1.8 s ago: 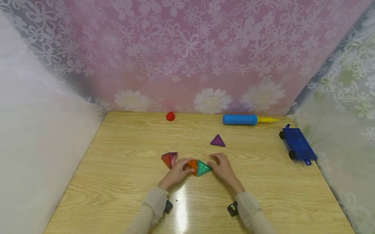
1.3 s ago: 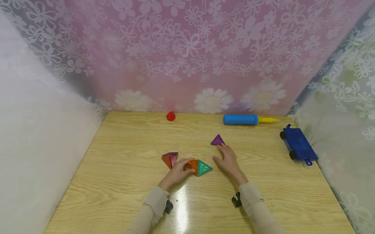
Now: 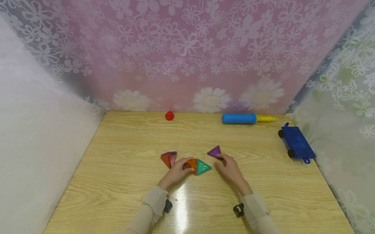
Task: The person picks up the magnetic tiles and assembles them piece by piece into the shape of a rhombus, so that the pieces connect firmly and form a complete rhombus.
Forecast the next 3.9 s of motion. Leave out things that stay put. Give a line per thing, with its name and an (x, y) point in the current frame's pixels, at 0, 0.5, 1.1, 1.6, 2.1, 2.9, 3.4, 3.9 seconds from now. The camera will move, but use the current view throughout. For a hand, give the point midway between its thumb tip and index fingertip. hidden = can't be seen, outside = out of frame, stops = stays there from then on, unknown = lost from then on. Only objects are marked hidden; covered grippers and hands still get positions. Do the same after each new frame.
purple triangular magnetic tile: (215, 152) (215, 153) (215, 154) (214, 154) (213, 154) (208, 157) stops
right hand: (219, 159) (218, 161) (221, 151) (220, 151) (219, 152) (213, 155) stops

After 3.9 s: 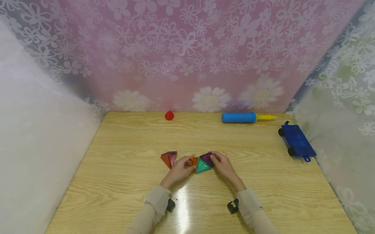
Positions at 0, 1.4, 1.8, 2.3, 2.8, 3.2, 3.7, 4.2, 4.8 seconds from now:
purple triangular magnetic tile: (207, 158) (203, 161) (204, 161) (205, 164) (205, 168) stops
orange triangular magnetic tile: (195, 162) (196, 162) (198, 162) (198, 161) (199, 161) (200, 160) (202, 160) stops
left hand: (199, 160) (203, 162) (203, 161) (203, 162) (201, 162) (196, 157) (178, 148) (172, 156) (178, 157)
right hand: (213, 154) (207, 160) (206, 160) (206, 160) (205, 162) stops

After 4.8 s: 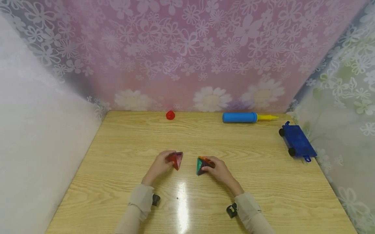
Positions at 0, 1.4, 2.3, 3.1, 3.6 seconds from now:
red and pink magnetic tile pyramid: (176, 160) (192, 162) stops
left hand: (179, 156) (196, 158) stops

